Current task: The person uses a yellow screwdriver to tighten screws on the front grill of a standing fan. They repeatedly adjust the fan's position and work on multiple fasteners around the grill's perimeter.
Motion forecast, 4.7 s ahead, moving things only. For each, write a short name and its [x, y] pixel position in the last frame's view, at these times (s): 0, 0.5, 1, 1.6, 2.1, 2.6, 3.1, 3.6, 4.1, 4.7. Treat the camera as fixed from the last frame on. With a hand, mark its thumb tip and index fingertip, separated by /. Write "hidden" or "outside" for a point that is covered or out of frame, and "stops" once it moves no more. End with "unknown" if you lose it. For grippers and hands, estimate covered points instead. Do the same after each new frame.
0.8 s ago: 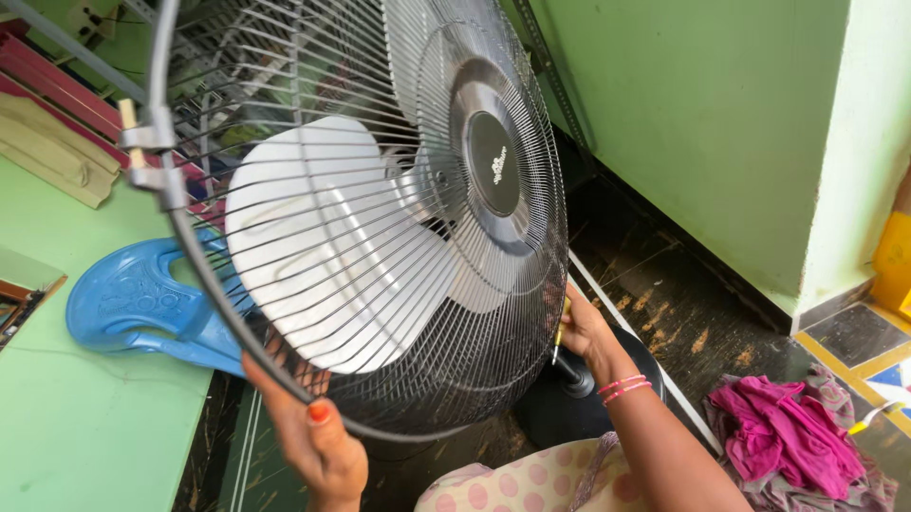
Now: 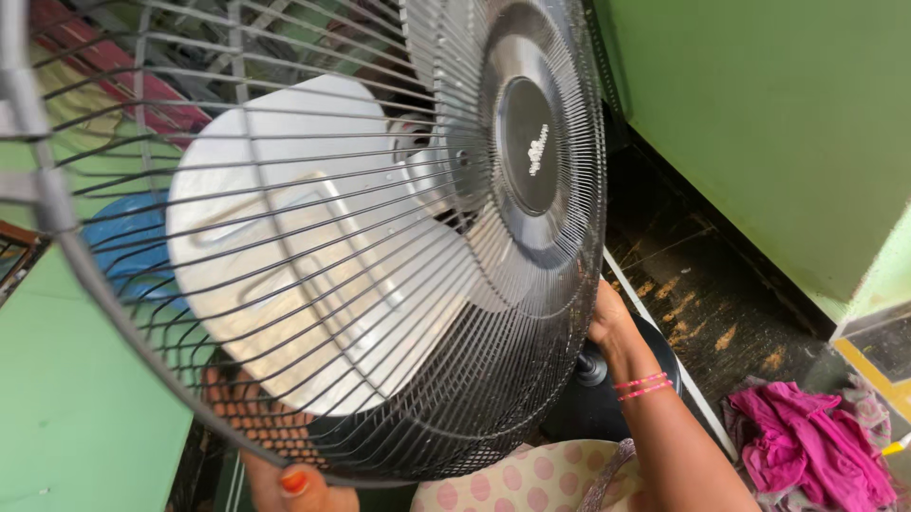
black standing fan: [391, 199] [371, 196] [357, 227] [319, 241] [324, 250] [329, 252] [333, 245] stops
yellow screwdriver: [632, 317] [686, 303] [526, 221] [245, 435] [110, 316] [112, 314] [104, 284] [33, 317] [75, 286] [149, 265]
left hand: [268, 443]/[226, 368] [313, 443]/[234, 365] [120, 311]/[36, 182] [77, 378]/[23, 208] [99, 411]/[45, 238] [105, 414]/[60, 241] outside [16, 425]/[115, 362] [91, 305]/[197, 312] [185, 340]/[262, 315]
right hand: [577, 270]/[565, 272] [754, 270]/[715, 247] [484, 249]/[491, 183] outside [221, 397]/[110, 427] [212, 400]/[127, 420] [219, 399]/[125, 408] [173, 422]/[69, 441] [169, 442]/[83, 456] [203, 424]/[192, 434]

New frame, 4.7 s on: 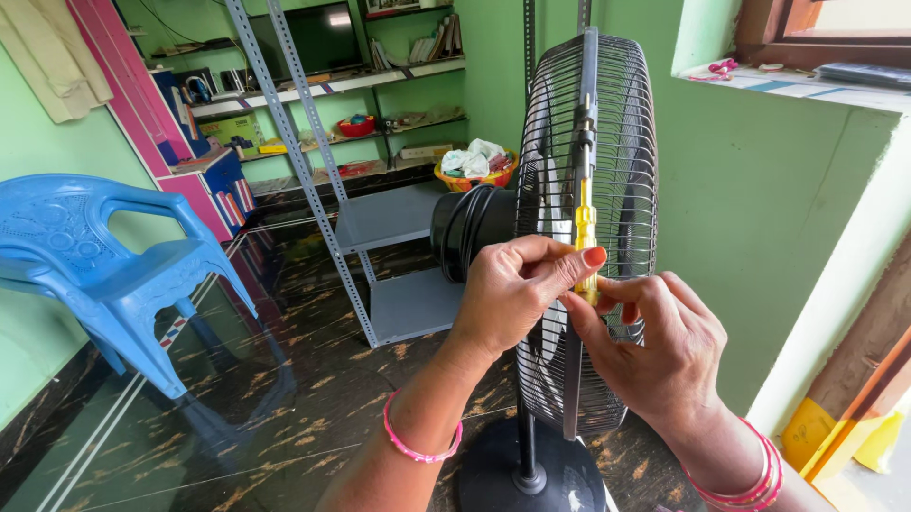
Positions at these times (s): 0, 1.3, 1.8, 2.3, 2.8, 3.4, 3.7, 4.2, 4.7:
left hand: [589, 258]/[588, 263] [590, 248]/[594, 253] [590, 245]/[607, 263] [602, 249]/[590, 266] [586, 235]/[599, 255] [593, 239]/[595, 247] [589, 238]/[605, 246] [605, 233]/[594, 240] [597, 252]/[589, 242]
right hand: [563, 303]/[606, 292] [567, 299]/[611, 302] [577, 289]/[590, 301] [571, 298]/[601, 310] [582, 284]/[594, 303] [583, 285]/[598, 298] [589, 280]/[592, 309] [585, 287]/[599, 293] [597, 280]/[589, 310]

